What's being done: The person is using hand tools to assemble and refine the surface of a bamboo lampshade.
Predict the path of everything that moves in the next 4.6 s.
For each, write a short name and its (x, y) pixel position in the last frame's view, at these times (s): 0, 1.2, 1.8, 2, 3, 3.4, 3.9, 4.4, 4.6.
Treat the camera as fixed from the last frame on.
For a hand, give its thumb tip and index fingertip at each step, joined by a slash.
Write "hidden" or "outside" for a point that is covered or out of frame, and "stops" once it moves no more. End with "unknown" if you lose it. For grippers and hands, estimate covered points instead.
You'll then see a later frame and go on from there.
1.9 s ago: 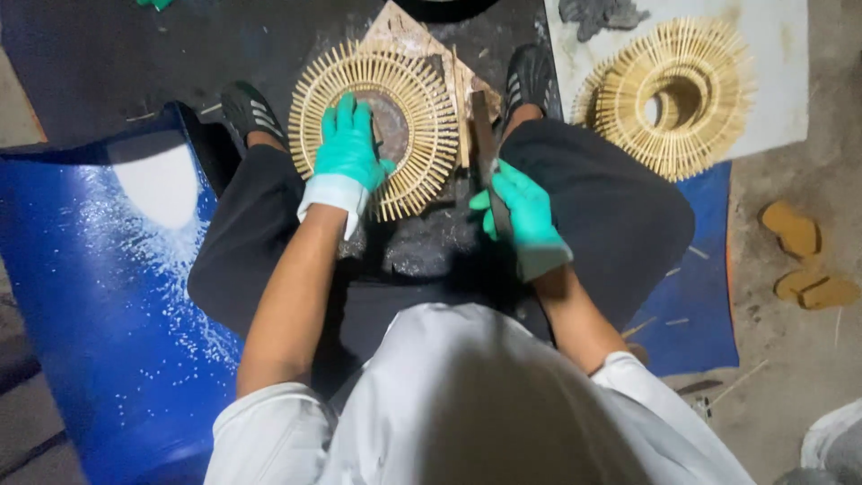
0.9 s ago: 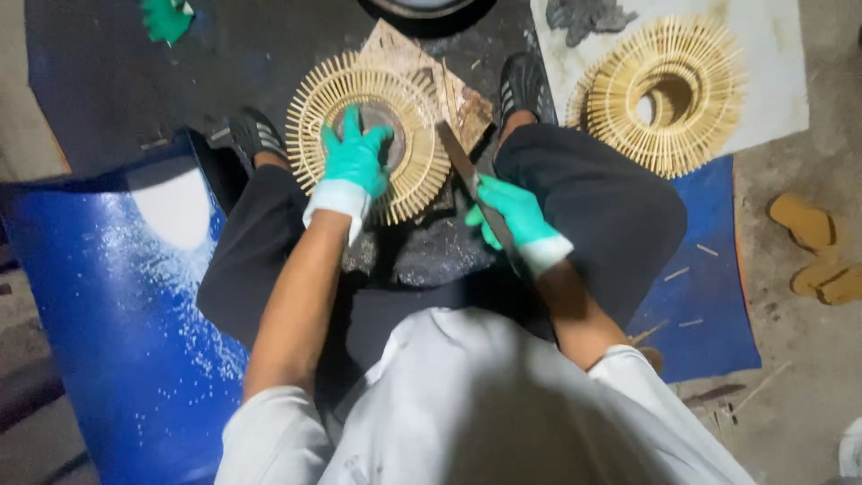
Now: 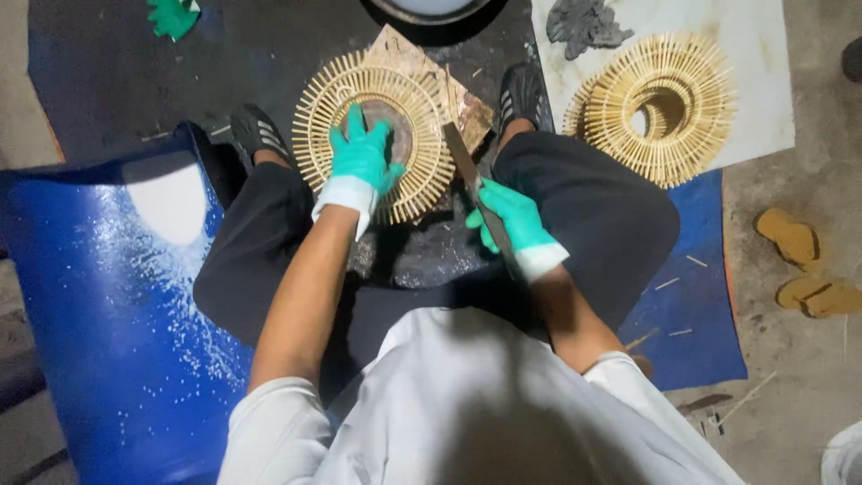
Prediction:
long dark metal blade: (483, 202) (469, 194) (483, 205) (484, 202) (478, 231) (501, 201) (485, 215) (544, 170) (548, 198)
left hand: (398, 169)/(390, 124) (402, 171)/(370, 117) (389, 169)/(381, 121) (396, 175)/(387, 125) (403, 150)/(368, 114) (398, 165)/(377, 122) (404, 169)/(356, 126) (390, 179)/(371, 122) (397, 172)/(356, 114)
right hand: (486, 192)/(475, 179) (462, 182)/(454, 168) (482, 182)/(473, 166) (481, 180)/(473, 165) (473, 204)/(462, 202) (499, 181)/(489, 171) (480, 186)/(474, 172) (529, 163)/(527, 131) (478, 176)/(467, 157)

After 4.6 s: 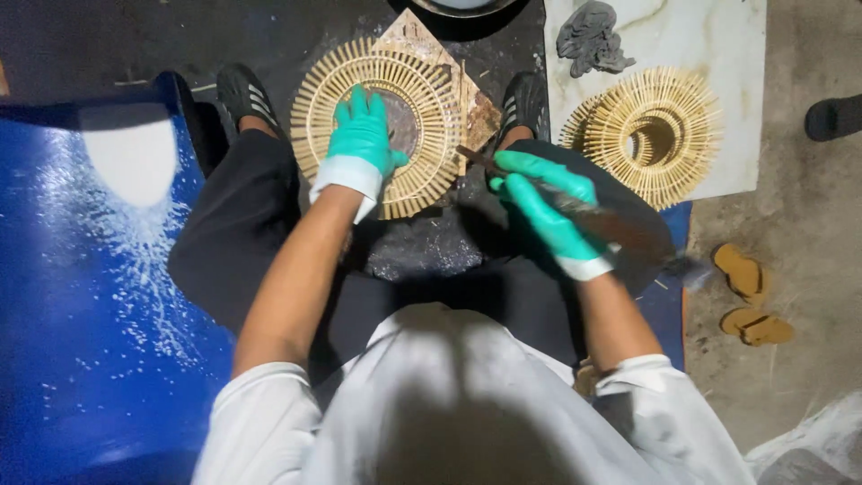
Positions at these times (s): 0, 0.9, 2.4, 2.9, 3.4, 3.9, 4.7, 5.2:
round spoked bamboo lampshade: (376, 128) (381, 119) (394, 122) (409, 118) (395, 134) (404, 166) (398, 166) (403, 159)
long dark metal blade: (576, 212) (541, 211) (537, 174) (518, 144) (496, 111) (471, 73) stops
round brown wooden mold: (380, 128) (381, 119) (392, 123) (409, 125) (398, 143) (405, 168) stops
left hand: (404, 159)/(369, 90) (397, 165)/(389, 101) (370, 142)/(356, 105) (342, 130)/(331, 106) (370, 118)/(360, 103) (392, 126)/(383, 122) (371, 136)/(361, 132) (373, 151)/(366, 118)
right hand: (512, 178)/(501, 158) (483, 184)/(473, 175) (533, 157)/(538, 132) (504, 105)/(506, 89) (430, 87)/(444, 80) (405, 116)/(425, 120) (423, 132)/(447, 146) (414, 119)/(437, 128)

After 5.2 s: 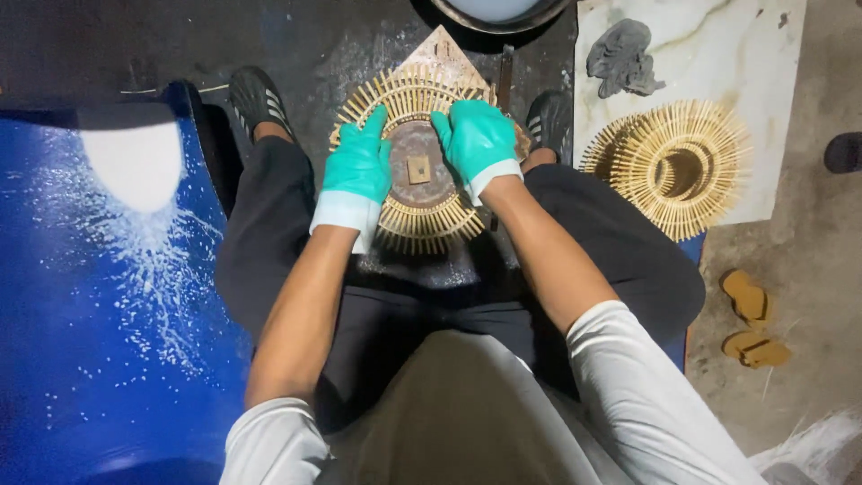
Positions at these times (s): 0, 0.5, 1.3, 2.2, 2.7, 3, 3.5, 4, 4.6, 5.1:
round spoked bamboo lampshade: (418, 159) (421, 153) (415, 149) (418, 150) (423, 146) (426, 151) (432, 139) (428, 147) (420, 127) (443, 133)
round brown wooden mold: (418, 164) (425, 158) (421, 156) (424, 155) (430, 156) (430, 158) (432, 145) (429, 148) (417, 128) (441, 132)
left hand: (384, 146)/(378, 109) (378, 155)/(378, 127) (392, 147)/(373, 109) (381, 139)/(374, 114) (390, 151)/(385, 121) (389, 146)/(383, 123) (389, 124)/(399, 102) (383, 128)/(395, 106) (362, 133)/(364, 109) (422, 204)/(450, 170)
right hand: (434, 118)/(457, 130) (462, 104)/(478, 110) (440, 113)/(470, 130) (462, 108)/(489, 128) (421, 104)/(455, 113) (487, 77)/(489, 109) (490, 149)/(490, 172) (468, 163)/(465, 182) (548, 149)/(533, 162) (525, 152)/(512, 154)

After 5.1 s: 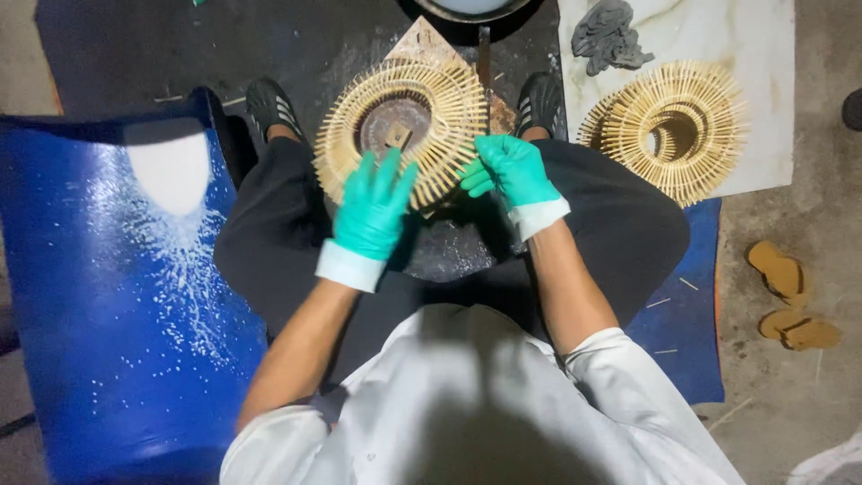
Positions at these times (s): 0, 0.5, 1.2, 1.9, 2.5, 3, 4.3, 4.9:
round spoked bamboo lampshade: (401, 132) (392, 103) (393, 128) (406, 127) (373, 108) (392, 129) (393, 126) (400, 125)
long dark metal blade: (483, 101) (483, 101) (483, 101) (483, 101) (483, 101) (483, 101) (493, 144) (572, 187)
round brown wooden mold: (396, 131) (396, 131) (393, 128) (408, 128) (424, 131) (392, 136) (392, 121) (401, 121)
left hand: (392, 200)/(408, 162) (325, 136)/(305, 113) (388, 158)/(365, 95) (417, 151)/(397, 116) (365, 128)/(360, 121) (303, 122)/(312, 117) (416, 157)/(382, 90) (432, 148)/(396, 85)
right hand: (483, 142)/(474, 147) (475, 127)/(473, 118) (454, 136)/(456, 134) (492, 124)/(490, 143) (505, 97)/(480, 95) (474, 112)/(464, 113) (487, 128)/(487, 118) (587, 169)/(586, 141)

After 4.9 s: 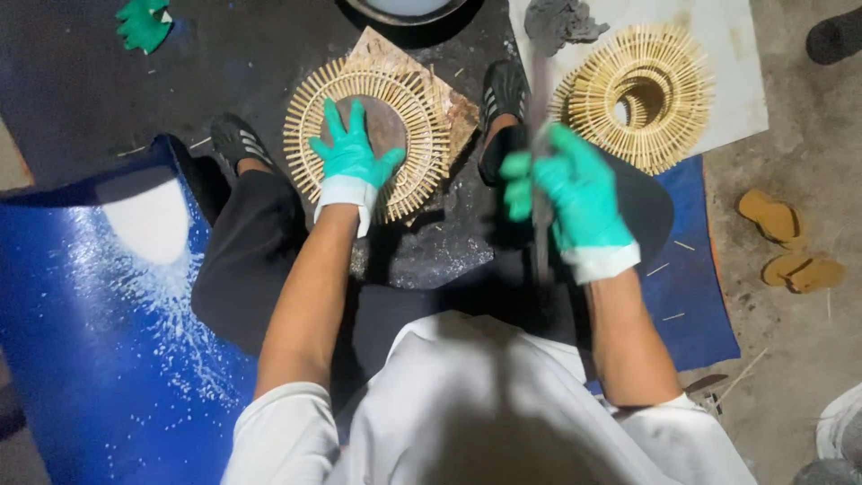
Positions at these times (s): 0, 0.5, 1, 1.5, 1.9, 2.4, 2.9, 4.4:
long dark metal blade: (540, 175) (480, 212) (479, 214) (480, 213) (476, 214) (481, 206) (476, 212) (468, 204)
round brown wooden mold: (365, 136) (363, 139) (367, 137) (364, 145) (368, 148) (368, 148) (365, 145) (361, 154)
left hand: (402, 158)/(355, 102) (398, 162)/(355, 106) (394, 178)/(370, 111) (392, 176)/(349, 118) (399, 176)/(355, 115) (400, 177)/(353, 118) (394, 187)/(369, 121) (398, 180)/(353, 122)
right hand: (550, 154)/(546, 126) (476, 207)/(468, 190) (483, 204)/(475, 186) (483, 198)/(474, 183) (477, 198)/(468, 186) (483, 195)/(474, 181) (481, 193)/(468, 182) (471, 192)/(462, 177)

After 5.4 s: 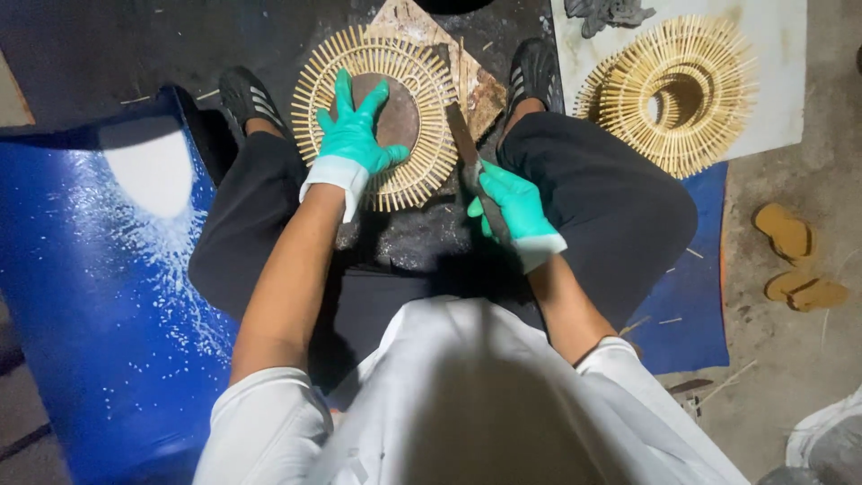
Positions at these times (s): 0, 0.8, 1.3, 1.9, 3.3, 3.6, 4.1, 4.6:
round spoked bamboo lampshade: (376, 119) (372, 113) (370, 118) (369, 116) (372, 127) (373, 124) (371, 119) (387, 136)
long dark metal blade: (483, 193) (481, 194) (484, 206) (551, 207) (486, 206) (489, 197) (572, 94) (461, 74)
round brown wooden mold: (376, 116) (374, 111) (370, 118) (368, 113) (372, 127) (373, 125) (370, 118) (387, 143)
left hand: (403, 159)/(384, 85) (398, 164)/(382, 81) (388, 163)/(400, 97) (391, 155)/(361, 86) (400, 160)/(369, 94) (395, 167)/(374, 101) (399, 155)/(366, 89) (392, 166)/(359, 122)
right hand: (482, 177)/(472, 164) (487, 182)/(478, 168) (486, 186)/(475, 174) (486, 181)/(483, 159) (484, 193)/(473, 180) (490, 192)/(483, 173) (550, 94)/(573, 57) (472, 111)/(476, 77)

